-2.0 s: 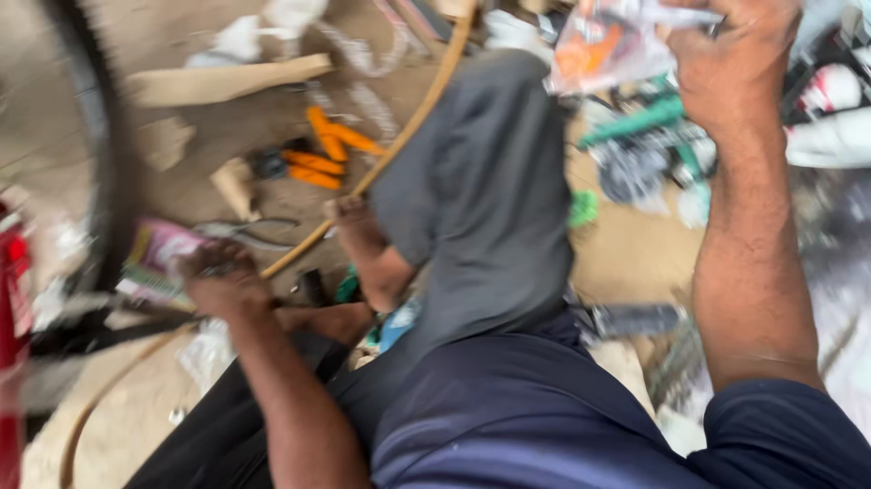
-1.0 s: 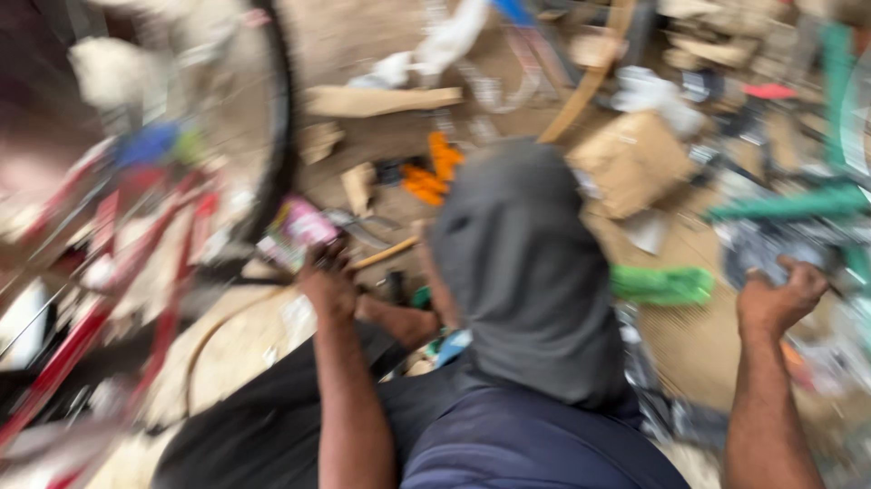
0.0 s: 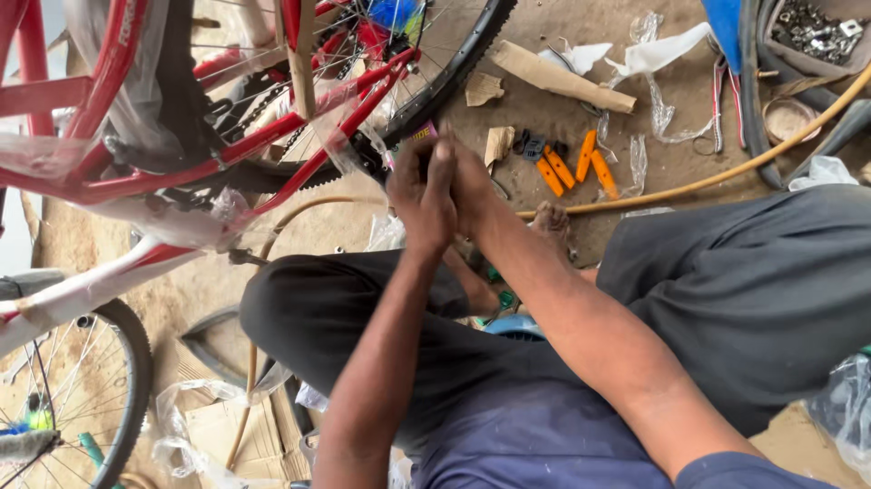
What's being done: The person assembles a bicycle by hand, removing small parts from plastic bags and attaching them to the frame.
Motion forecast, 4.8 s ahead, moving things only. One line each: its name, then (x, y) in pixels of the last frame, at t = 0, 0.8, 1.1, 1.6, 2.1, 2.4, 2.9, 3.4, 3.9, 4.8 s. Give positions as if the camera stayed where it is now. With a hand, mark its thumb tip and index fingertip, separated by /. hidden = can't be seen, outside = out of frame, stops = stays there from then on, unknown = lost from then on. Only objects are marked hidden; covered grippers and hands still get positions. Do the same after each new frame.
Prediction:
orange spoke reflector: (585, 155) (585, 155) (590, 165) (597, 139) (486, 82) (466, 77) (453, 63) (425, 34) (449, 35) outside
left hand: (443, 144)/(445, 138) (489, 157)/(481, 134) (490, 134)/(479, 114) (492, 125)/(481, 111) (495, 116)/(489, 98) (477, 115)/(477, 99) (474, 105)/(469, 95) (458, 85)/(457, 56) (483, 113)/(491, 81) (380, 38)/(381, 24)
right hand: (449, 119)/(426, 143) (560, 138)/(556, 128) (584, 127)/(584, 117) (591, 128)/(606, 115) (523, 82)/(519, 80) (578, 137)/(586, 134) (580, 127)/(591, 125) (510, 23)/(492, 32) (518, 47)/(508, 46) outside

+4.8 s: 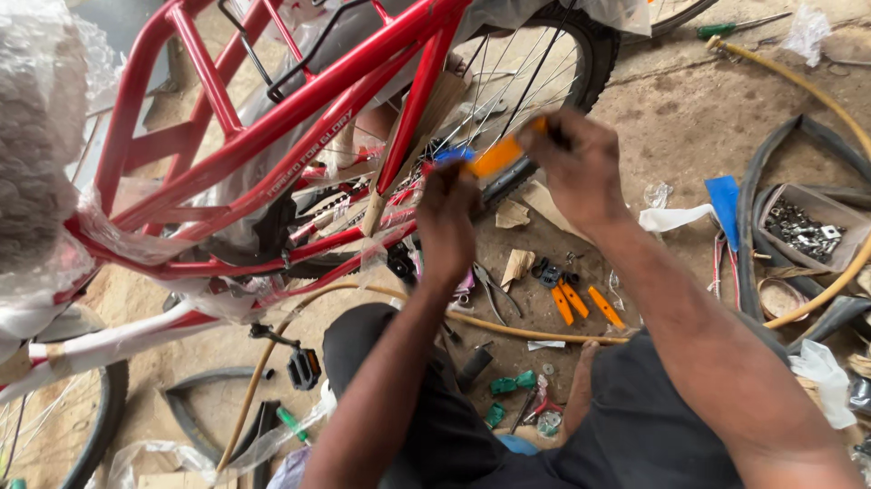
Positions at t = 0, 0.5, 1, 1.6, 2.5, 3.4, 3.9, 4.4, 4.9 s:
orange spoke reflector: (501, 153) (482, 72) (482, 46) (478, 72) (488, 36) stops
left hand: (465, 177)/(466, 164) (437, 140)/(451, 143) (422, 142)/(431, 132) (422, 145)/(430, 136) (414, 125)/(424, 111) (442, 128)/(453, 118) (460, 120)/(462, 117) (465, 117)/(459, 106) (466, 106)/(461, 88)
right hand: (521, 137)/(522, 137) (462, 99)/(465, 85) (478, 77)/(470, 48) (458, 102)/(451, 82) (520, 69)/(519, 58) (486, 92)/(484, 81) (462, 92)/(459, 89) (461, 97)/(463, 93) (457, 85)/(461, 68)

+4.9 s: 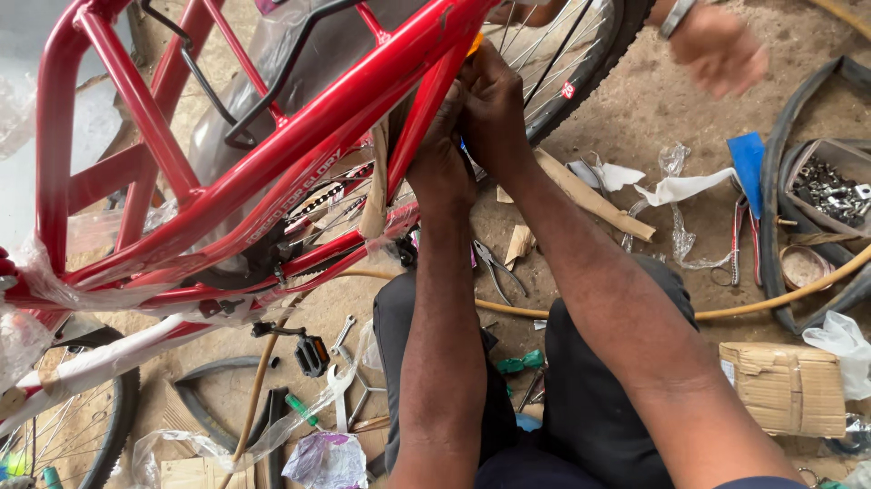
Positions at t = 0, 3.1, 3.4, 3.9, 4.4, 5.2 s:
bicycle rear wheel with black tire: (470, 102) (414, 134) (428, 114) stops
right hand: (441, 72)/(444, 49) (505, 93)/(499, 84) (565, 180)/(562, 165) (580, 233)/(579, 226) (568, 219)/(567, 217) (585, 278)/(592, 270)

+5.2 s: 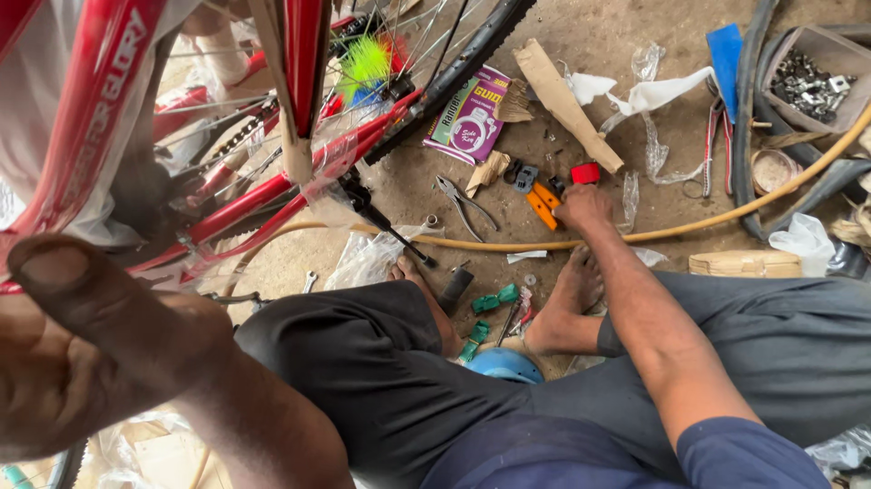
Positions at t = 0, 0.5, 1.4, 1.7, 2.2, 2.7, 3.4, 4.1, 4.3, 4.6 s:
orange spoke reflector: (548, 198) (523, 116) (447, 143) (450, 138) outside outside outside stops
left hand: (63, 258)/(29, 262) (441, 196)/(410, 164) (443, 152)/(437, 136) (432, 149)/(406, 104) (352, 35)/(355, 15) (314, 20)/outside (325, 8)/outside outside (355, 5)/outside (400, 48)/(409, 26)
right hand: (560, 215)/(565, 205) (565, 149)/(576, 128) (490, 182)/(492, 139) (493, 167)/(495, 130) outside outside outside (421, 6)/outside outside outside

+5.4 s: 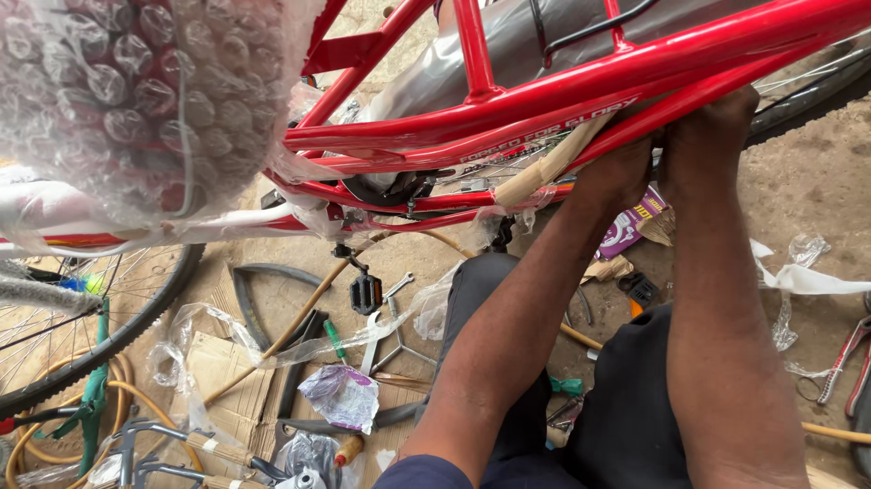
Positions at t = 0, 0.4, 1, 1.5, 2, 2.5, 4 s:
red reflector with black mount: (732, 366) (732, 366) (732, 366) (732, 366) (732, 366) hidden (754, 339)
left hand: (657, 119)/(666, 124) (647, 154)/(659, 106) (671, 157)/(650, 118) (689, 244)/(684, 226) (696, 245)/(692, 227) (710, 255)/(708, 224) (737, 328)/(758, 300)
right hand: (679, 73)/(679, 89) (670, 83)/(674, 88) (674, 137)/(691, 100) (767, 228)/(769, 217) (792, 305)/(820, 290) (689, 323)/(689, 314) (810, 388)/(798, 334)

